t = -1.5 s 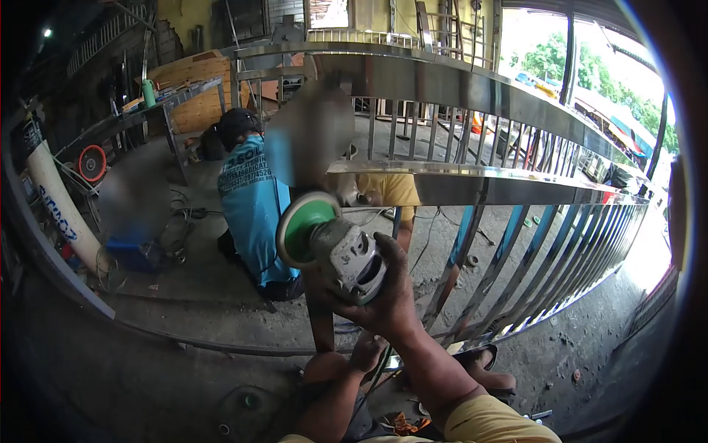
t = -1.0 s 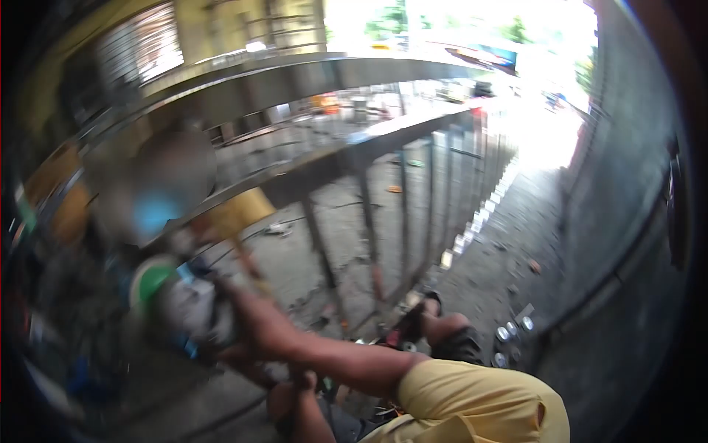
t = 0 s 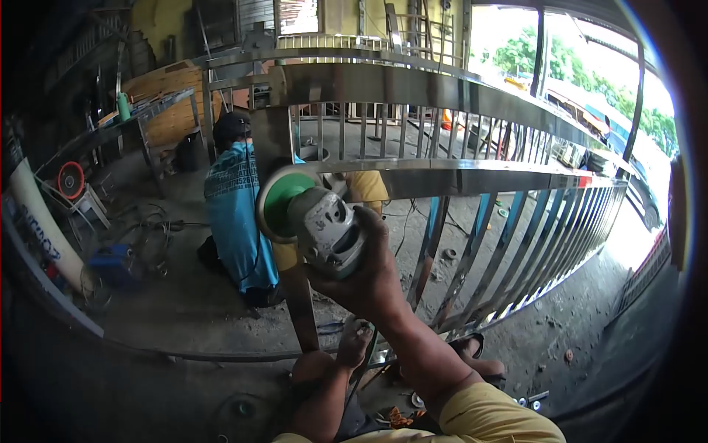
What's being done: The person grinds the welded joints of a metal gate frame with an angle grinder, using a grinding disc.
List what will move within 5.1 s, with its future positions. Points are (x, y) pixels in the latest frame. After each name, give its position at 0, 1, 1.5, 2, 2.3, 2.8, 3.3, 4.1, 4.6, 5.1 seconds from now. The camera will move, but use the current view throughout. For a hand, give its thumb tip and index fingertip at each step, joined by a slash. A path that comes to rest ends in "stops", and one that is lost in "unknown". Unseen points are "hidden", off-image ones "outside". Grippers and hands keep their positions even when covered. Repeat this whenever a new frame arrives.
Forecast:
angle grinder with green disc: (315, 221) (304, 230) (296, 229) (295, 226) (303, 209) (291, 225) (288, 219) (290, 224) (312, 217) (276, 219)
right hand: (309, 274)/(356, 211) (301, 277)/(345, 216) (298, 274)/(338, 214) (298, 273)/(334, 211) (300, 259)/(347, 198) (293, 276)/(332, 213) (290, 271)/(330, 205) (296, 273)/(331, 213) (314, 268)/(354, 205) (293, 269)/(315, 197)

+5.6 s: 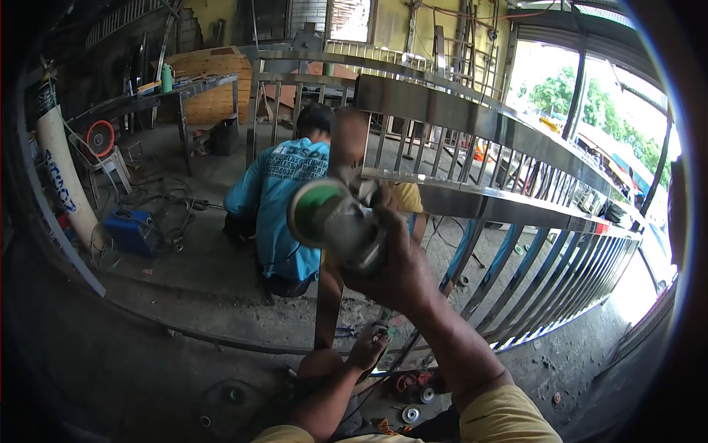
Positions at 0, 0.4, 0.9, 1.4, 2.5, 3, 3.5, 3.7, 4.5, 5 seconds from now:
angle grinder with green disc: (338, 221) (360, 194) (363, 171) (355, 157) (327, 248) (340, 196) (358, 224) (343, 247) (429, 231) (517, 251)
right hand: (343, 269)/(377, 210) (361, 246)/(402, 180) (378, 218)/(401, 149) (376, 199)/(392, 143) (354, 278)/(346, 220) (358, 230)/(374, 182) (368, 259)/(392, 221) (357, 282)/(377, 242) (413, 272)/(463, 234) (501, 264)/(533, 255)

